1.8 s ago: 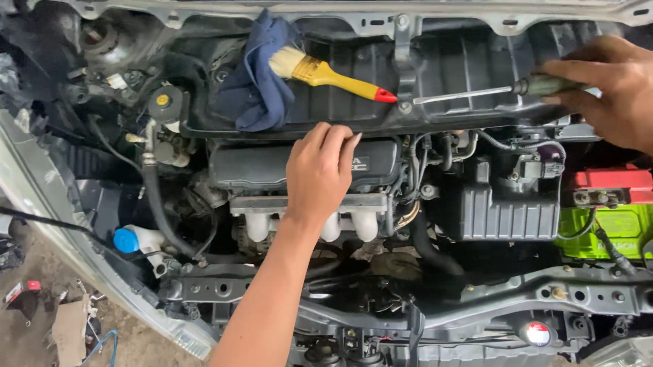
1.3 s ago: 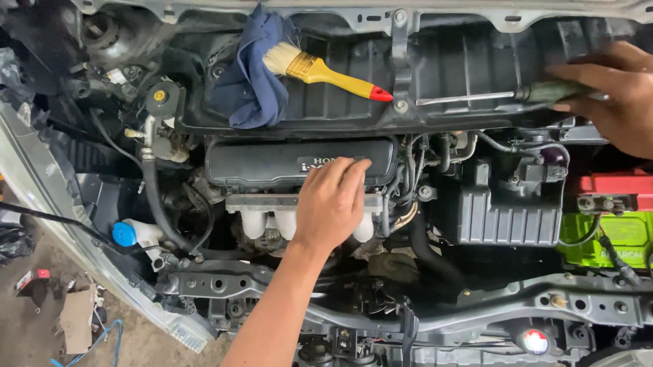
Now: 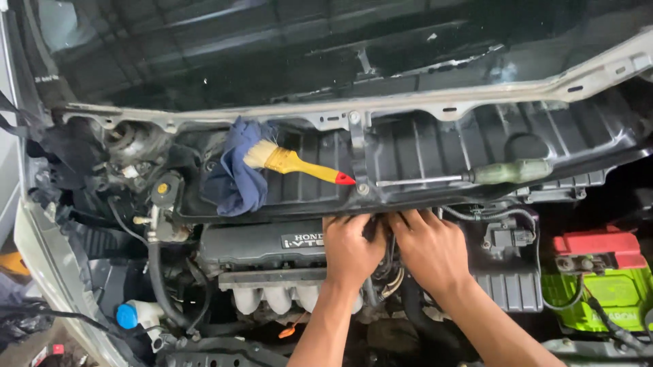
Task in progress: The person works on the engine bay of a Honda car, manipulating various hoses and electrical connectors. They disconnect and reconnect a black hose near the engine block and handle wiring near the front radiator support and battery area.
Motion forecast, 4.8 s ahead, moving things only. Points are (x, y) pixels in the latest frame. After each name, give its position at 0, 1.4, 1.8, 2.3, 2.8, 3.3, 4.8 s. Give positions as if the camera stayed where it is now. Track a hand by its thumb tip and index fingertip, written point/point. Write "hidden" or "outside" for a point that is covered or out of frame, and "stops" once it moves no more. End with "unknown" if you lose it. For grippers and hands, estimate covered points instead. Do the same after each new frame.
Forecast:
left hand: (380, 218)/(384, 211) (355, 221)/(370, 208) (358, 218)/(367, 205) (376, 224)/(363, 208) (374, 230)/(382, 213) (375, 231)/(379, 214) (372, 235)/(376, 214)
right hand: (404, 227)/(393, 216) (381, 237)/(384, 233) (378, 246)/(384, 236) (397, 259)/(398, 253) (390, 239)/(383, 242) (385, 231)/(384, 231) (366, 307)/(370, 300)

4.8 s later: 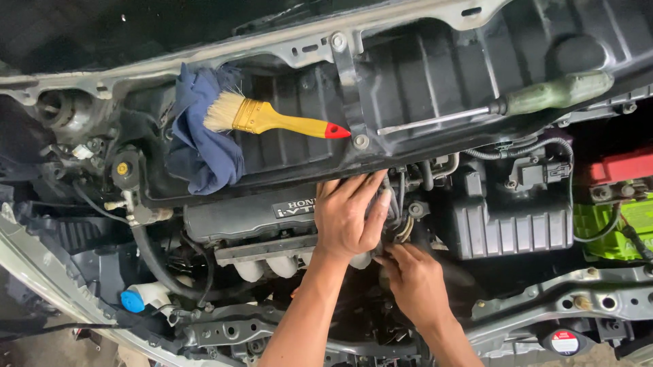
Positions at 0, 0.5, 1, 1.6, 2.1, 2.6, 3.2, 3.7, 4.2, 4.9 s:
left hand: (386, 194)/(388, 166) (386, 194)/(388, 166) (390, 199)/(389, 168) (384, 242)/(387, 205) (386, 244)/(387, 204) (383, 245)/(387, 205) (385, 246)/(392, 204) stops
right hand: (382, 259)/(386, 252) (388, 262)/(385, 250) (390, 248)/(385, 239) (401, 247)/(398, 248) (393, 246)/(395, 247) (403, 266)/(391, 238) (396, 226)/(407, 238) (399, 217)/(403, 228) (418, 244)/(425, 227) (422, 179)/(410, 201)

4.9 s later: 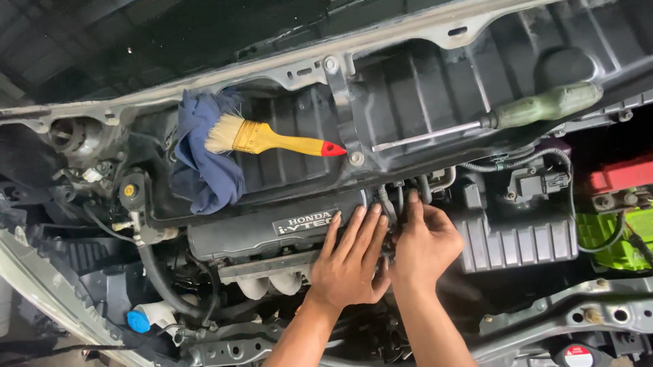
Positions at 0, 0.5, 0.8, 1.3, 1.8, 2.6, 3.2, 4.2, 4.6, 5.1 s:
thin black wire: (578, 241) (578, 241) (578, 241) (578, 241) (578, 241) (578, 241) (578, 241) (578, 241) (578, 241) (573, 224)
left hand: (385, 260)/(386, 219) (383, 259)/(384, 219) (383, 259)/(384, 219) (384, 259)/(384, 217) (388, 256)/(388, 213) (445, 199)/(468, 157) (443, 200)/(471, 159) (472, 162)/(483, 144) (501, 164)/(492, 143) (500, 164)/(495, 145)
right hand: (416, 192)/(406, 214) (421, 192)/(428, 189) (425, 193)/(430, 187) (458, 184)/(456, 172) (460, 159)/(465, 160) (493, 166)/(480, 162) (528, 154)/(532, 137) (499, 151)/(525, 160) (537, 155)/(562, 141) (561, 155)/(560, 160)

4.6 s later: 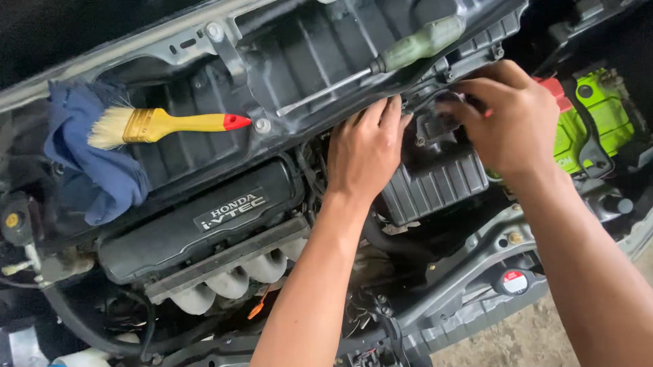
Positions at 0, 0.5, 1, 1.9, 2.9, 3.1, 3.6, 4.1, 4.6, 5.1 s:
thin black wire: (485, 170) (482, 161) (484, 163) hidden hidden hidden hidden hidden (469, 118) (474, 120)
left hand: (408, 115)/(396, 96) (408, 115)/(400, 98) (421, 115)/(398, 97) (453, 139)/(459, 111) (461, 127)/(450, 103) (456, 129)/(449, 103) stops
right hand: (438, 101)/(455, 85) (459, 100)/(460, 105) (463, 109)/(466, 127) (452, 115)/(451, 122) (447, 114)/(446, 126) (449, 119)/(444, 129) (451, 118)/(463, 143) (463, 122)/(454, 142) (459, 137)/(469, 162) (464, 142)/(467, 151)

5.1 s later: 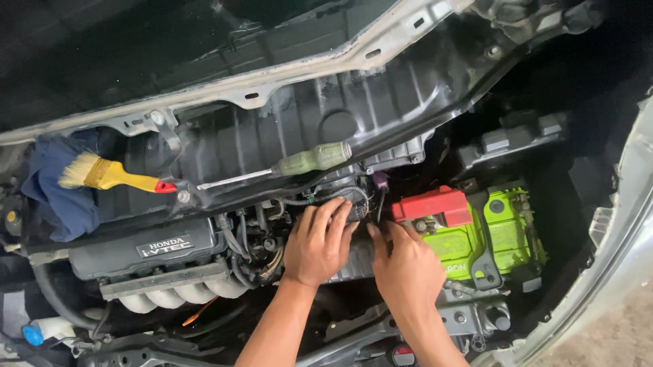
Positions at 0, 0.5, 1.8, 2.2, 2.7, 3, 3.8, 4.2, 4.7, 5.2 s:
thin black wire: (380, 214) (384, 247) (379, 236) (381, 247) stops
thick black battery cable: (454, 286) (454, 286) (454, 286) (454, 286) hidden hidden (424, 248) (437, 266) (461, 290) (467, 299)
left hand: (355, 221)/(349, 202) (356, 224)/(351, 199) (352, 222)/(347, 200) (354, 222)/(348, 200) (353, 221)/(349, 201) (354, 221)/(348, 201) (353, 222)/(347, 201) (389, 236)/(392, 241) (435, 285)/(445, 267) (430, 294)/(450, 271)
right hand: (374, 228)/(382, 233) (396, 189)/(398, 195) (378, 263)/(379, 243) (397, 275)/(390, 257) (415, 244)/(424, 256) (414, 242)/(430, 259) (428, 261)/(431, 257) (433, 272)/(437, 274) (457, 288)/(448, 275) (464, 291)/(452, 282)

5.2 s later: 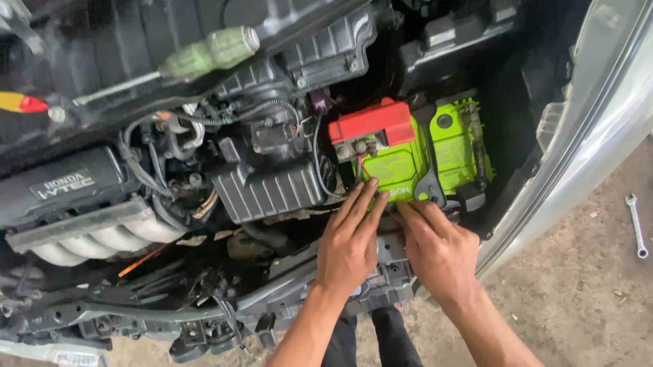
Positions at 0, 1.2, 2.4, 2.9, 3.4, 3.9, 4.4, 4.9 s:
thick black battery cable: (392, 208) (401, 211) (409, 214) (411, 212) (435, 211) stops
left hand: (369, 218)/(389, 190) (369, 221)/(389, 197) (371, 224)/(390, 200) (373, 224)/(393, 199) (373, 229)/(395, 195) (416, 158)/(428, 114) (412, 163)/(427, 111) (411, 165)/(426, 111)
right hand: (407, 214)/(394, 206) (416, 221)/(417, 221) (476, 178)/(498, 179) (513, 178)/(498, 189) (502, 158)/(500, 168) (527, 32)/(515, 45) (453, 25)/outside (457, 20)/outside

